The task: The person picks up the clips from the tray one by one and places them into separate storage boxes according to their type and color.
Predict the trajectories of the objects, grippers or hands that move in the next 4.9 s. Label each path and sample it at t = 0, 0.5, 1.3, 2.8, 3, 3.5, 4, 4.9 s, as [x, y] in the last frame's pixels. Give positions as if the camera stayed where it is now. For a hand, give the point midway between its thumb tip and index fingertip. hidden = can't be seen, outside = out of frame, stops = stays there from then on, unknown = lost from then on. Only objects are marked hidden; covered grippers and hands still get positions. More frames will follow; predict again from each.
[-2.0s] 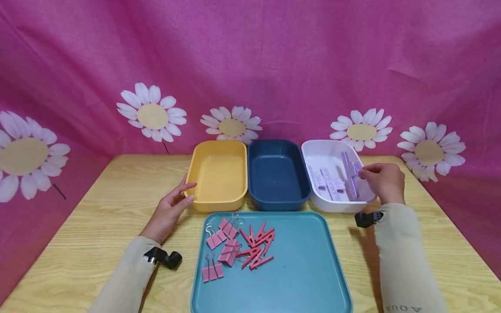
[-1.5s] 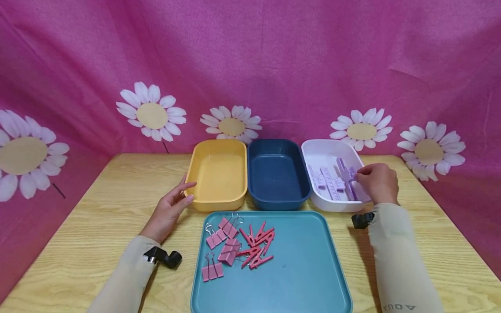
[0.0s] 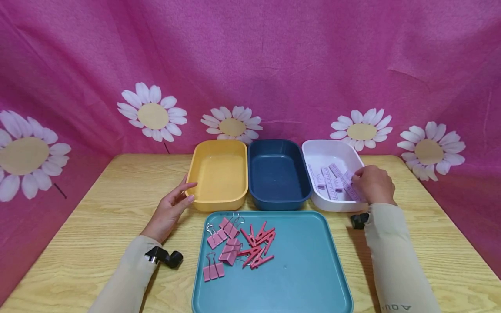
right hand: [353, 177] [353, 170] [309, 179] [266, 224] [266, 223] [266, 228] [265, 228] [266, 224]

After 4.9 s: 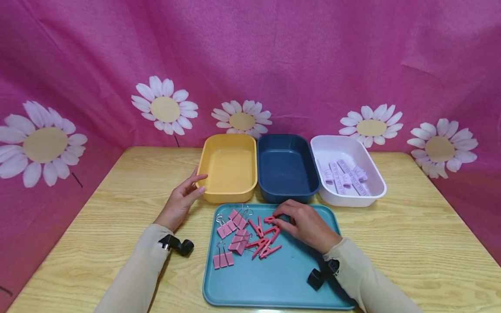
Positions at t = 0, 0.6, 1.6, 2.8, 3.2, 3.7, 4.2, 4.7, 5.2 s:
red clothespin: [272, 220] [271, 219] [272, 220] [285, 182] [288, 171] [291, 170] [290, 177] [290, 179] [291, 182]
right hand: [274, 217] [275, 215] [274, 218] [288, 184] [291, 173] [293, 172] [292, 177] [292, 180] [293, 182]

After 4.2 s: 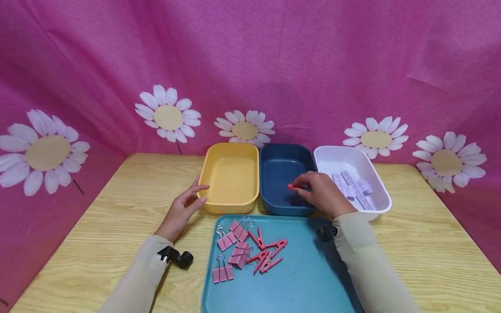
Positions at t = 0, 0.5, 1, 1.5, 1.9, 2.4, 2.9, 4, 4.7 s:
red clothespin: [293, 188] [293, 189] [294, 193] [295, 199] stops
right hand: [294, 187] [294, 190] [296, 192] [296, 191] [295, 191] [297, 190] [296, 187] [279, 228] [278, 242]

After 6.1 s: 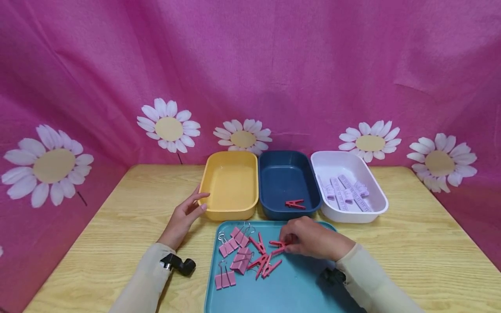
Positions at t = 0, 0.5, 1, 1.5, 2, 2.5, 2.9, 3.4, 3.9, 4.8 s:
red clothespin: [279, 247] [283, 232] [292, 212] [294, 187] [297, 186] [298, 183] [298, 186] [297, 188] [300, 196] [298, 198]
right hand: [284, 244] [288, 232] [296, 214] [297, 192] [301, 189] [304, 186] [304, 188] stops

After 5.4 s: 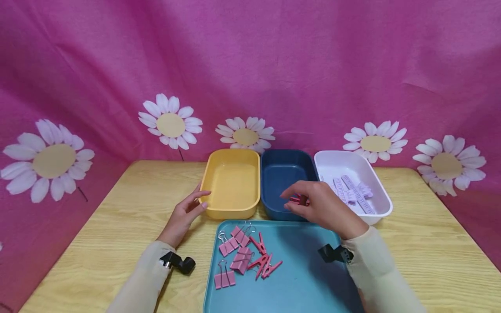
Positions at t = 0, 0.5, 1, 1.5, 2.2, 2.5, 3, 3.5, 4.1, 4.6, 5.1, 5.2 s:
red clothespin: [270, 269] [270, 269] [270, 269] [270, 269] [268, 271] [269, 271] [270, 270] [273, 270] [276, 259] [280, 237] [278, 207] [278, 200]
right hand: [284, 202] [278, 228] [274, 253] [272, 261] [272, 263] [274, 263] [277, 265] [280, 264] [284, 255] [288, 238] [286, 210] [287, 204]

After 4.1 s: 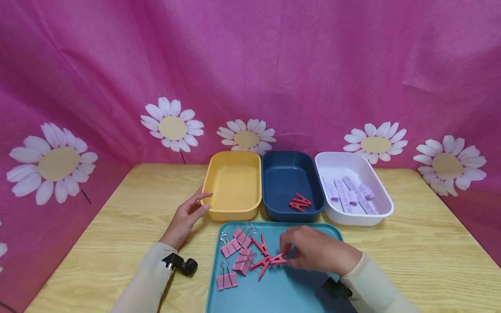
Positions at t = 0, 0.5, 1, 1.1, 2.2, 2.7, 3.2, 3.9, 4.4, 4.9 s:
red clothespin: [278, 260] [282, 238] [279, 208] [279, 200] [287, 188] [286, 194] [286, 198] [292, 207] stops
right hand: [287, 256] [290, 238] [288, 210] [289, 204] [293, 192] [292, 198] [292, 201] [293, 201] [292, 201] [292, 197]

